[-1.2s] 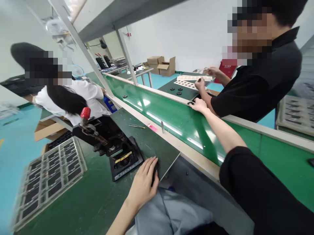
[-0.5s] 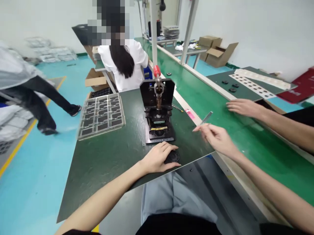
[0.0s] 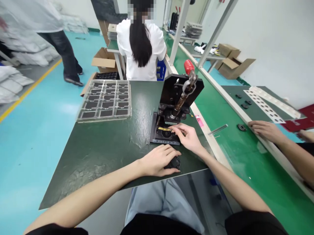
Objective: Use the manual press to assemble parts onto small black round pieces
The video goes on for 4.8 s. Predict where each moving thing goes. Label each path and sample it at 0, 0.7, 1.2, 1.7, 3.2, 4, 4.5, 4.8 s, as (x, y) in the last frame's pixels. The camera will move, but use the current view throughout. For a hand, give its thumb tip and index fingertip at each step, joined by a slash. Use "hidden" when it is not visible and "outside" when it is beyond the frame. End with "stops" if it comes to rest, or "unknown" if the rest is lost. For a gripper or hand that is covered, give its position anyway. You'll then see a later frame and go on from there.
thin metal pin: hidden hidden hidden (171, 128) (178, 149) (191, 147) (190, 149) (180, 151)
left hand: (179, 172)/(180, 156) (178, 169)/(179, 154) (182, 166)/(178, 151) (182, 170)/(179, 152) (179, 163)/(176, 150) (179, 164)/(177, 149) stops
right hand: (173, 127)/(170, 132) (172, 127)/(169, 129) (172, 128)/(170, 130) (173, 129)/(170, 130) (181, 151)/(180, 154) (190, 158)/(189, 141) (191, 146)/(190, 149) (182, 147)/(184, 154)

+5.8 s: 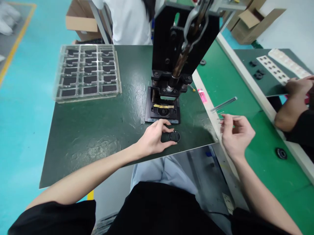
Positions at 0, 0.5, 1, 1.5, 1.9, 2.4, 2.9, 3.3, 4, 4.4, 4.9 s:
black round plastic piece: (172, 136) (163, 109) (168, 109) (168, 109) (168, 109) (168, 109) (168, 109) (168, 109) (168, 109) (168, 109) hidden
press lever with red handle: hidden outside outside outside outside outside outside outside outside hidden (163, 71)
left hand: (175, 144)/(170, 128) (165, 115)/(157, 103) (164, 111)/(159, 102) outside/(264, 210) outside/(283, 233) unknown
right hand: (226, 117)/(221, 123) (219, 126)/(219, 127) (217, 128)/(219, 126) (220, 130)/(225, 124) (219, 130)/(223, 124) (220, 129)/(222, 123) (221, 125)/(223, 120) (229, 127)/(234, 121) unknown

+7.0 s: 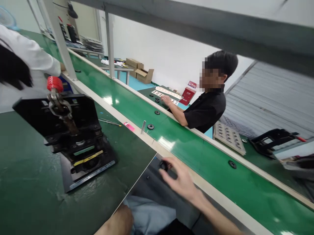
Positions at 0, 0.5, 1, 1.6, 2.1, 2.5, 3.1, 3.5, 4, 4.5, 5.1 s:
black round plastic piece: (164, 166) (169, 116) (168, 125) stops
black round plastic piece: (151, 127) (151, 127) (151, 127) (164, 148) (127, 175) (126, 178) (122, 182) (121, 188) (124, 182) (114, 186) (118, 181)
thin metal pin: hidden hidden hidden hidden hidden hidden (143, 139) (91, 159) (88, 161) (107, 155) (101, 154)
right hand: (163, 170)/(161, 160) (166, 117)/(166, 114) (160, 125)/(160, 121) (165, 144)/(161, 146) (151, 153)/(146, 152) (155, 148)/(155, 145) (142, 140)/(147, 143) (90, 160)/(98, 162) (89, 161)/(96, 164) (109, 151)/(114, 154) (104, 154)/(106, 157)

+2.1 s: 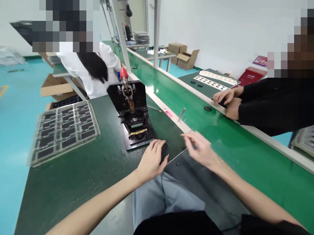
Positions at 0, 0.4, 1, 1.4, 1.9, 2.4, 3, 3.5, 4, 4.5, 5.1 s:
black round plastic piece: (164, 150) (162, 152) (159, 154) (158, 157) (161, 154) (154, 154) (157, 152) (158, 153) (156, 152) (154, 153) (157, 154)
thin metal pin: hidden hidden (181, 123) (139, 131) (137, 132) (150, 130) (145, 129) (141, 130) (161, 146) (159, 148) (173, 130)
left hand: (167, 155)/(168, 142) (166, 156)/(166, 145) (163, 158)/(164, 150) (162, 161)/(166, 152) (174, 166)/(166, 151) (158, 162)/(165, 149) (159, 160)/(165, 150) (168, 160)/(160, 150) (165, 159)/(158, 145) (163, 159)/(159, 147) (164, 158)/(157, 148)
right hand: (187, 138)/(182, 136) (191, 135)/(191, 132) (180, 124)/(184, 128) (139, 131)/(143, 134) (138, 132)/(142, 135) (151, 128)/(155, 131) (147, 129)/(148, 132) (141, 129)/(145, 133) (163, 145)/(168, 149) (162, 148)/(166, 153) (172, 134)/(172, 124)

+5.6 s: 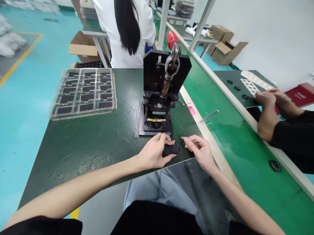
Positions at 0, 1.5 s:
thin metal pin: (185, 140) (214, 140)
right hand: (184, 140)/(184, 145) (216, 142)/(214, 146)

